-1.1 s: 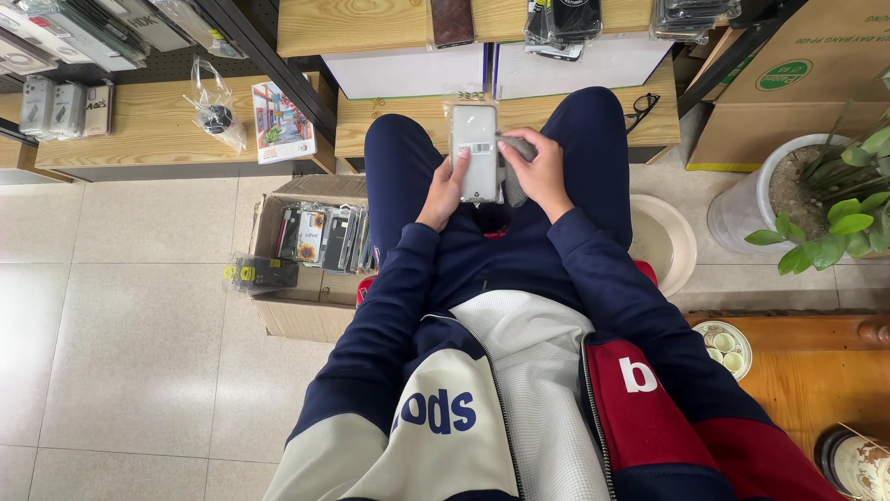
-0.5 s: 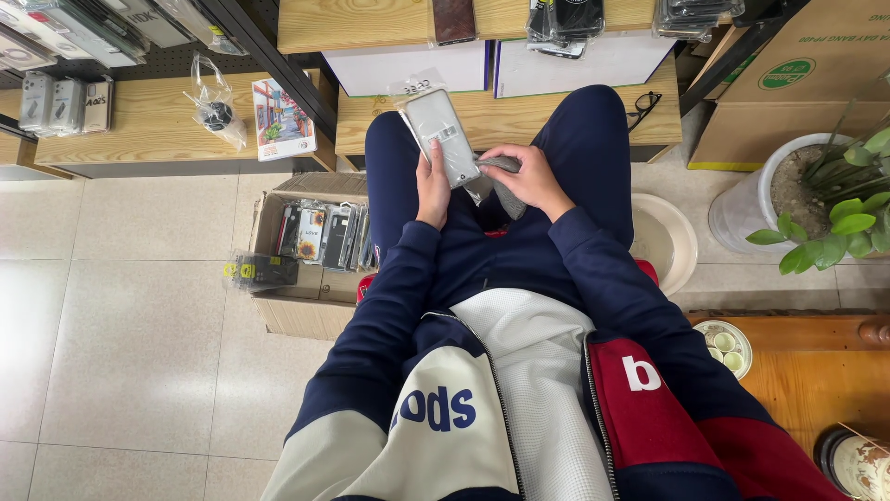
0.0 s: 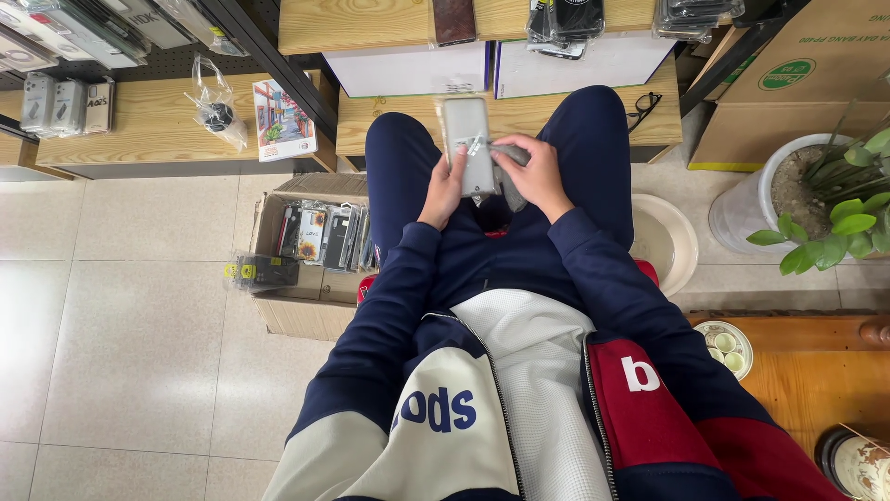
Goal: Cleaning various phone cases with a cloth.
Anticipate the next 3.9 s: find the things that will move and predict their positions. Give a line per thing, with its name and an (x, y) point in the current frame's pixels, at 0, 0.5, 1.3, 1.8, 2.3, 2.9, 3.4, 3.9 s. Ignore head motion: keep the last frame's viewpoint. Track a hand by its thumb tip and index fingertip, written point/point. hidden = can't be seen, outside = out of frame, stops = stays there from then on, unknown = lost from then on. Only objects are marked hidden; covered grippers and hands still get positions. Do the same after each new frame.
clear phone case in plastic sleeve: (469, 145) (496, 173) (485, 165) (470, 155) (457, 146) (445, 146) stops
grey cleaning cloth: (510, 170) (522, 156) (498, 187) (493, 192) (517, 163) (491, 176) (488, 172) (482, 178)
left hand: (462, 151)/(469, 153) (496, 175)/(497, 185) (454, 148)/(464, 163) (453, 150)/(457, 156) (438, 144)/(444, 146) (446, 151)/(438, 142) (446, 154)/(440, 144) (448, 148)/(444, 145)
right hand: (493, 156)/(491, 146) (503, 142)/(503, 132) (475, 189)/(469, 179) (472, 202)/(467, 192) (503, 145)/(498, 132) (469, 195)/(476, 157) (478, 183)/(481, 157) (479, 169)/(476, 166)

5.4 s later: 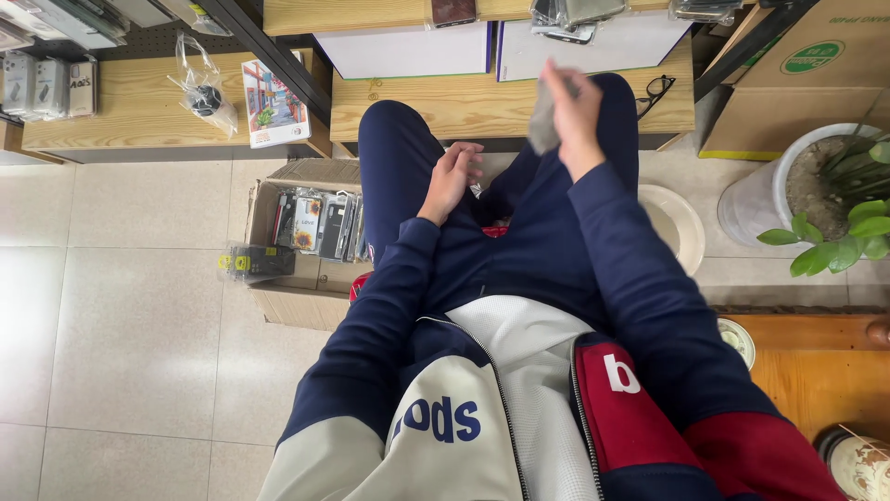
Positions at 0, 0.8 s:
grey cleaning cloth: (544, 120) (528, 142)
left hand: (468, 152)/(481, 149) (426, 23)/(427, 29)
right hand: (547, 66)/(544, 80) (521, 97)/(513, 110)

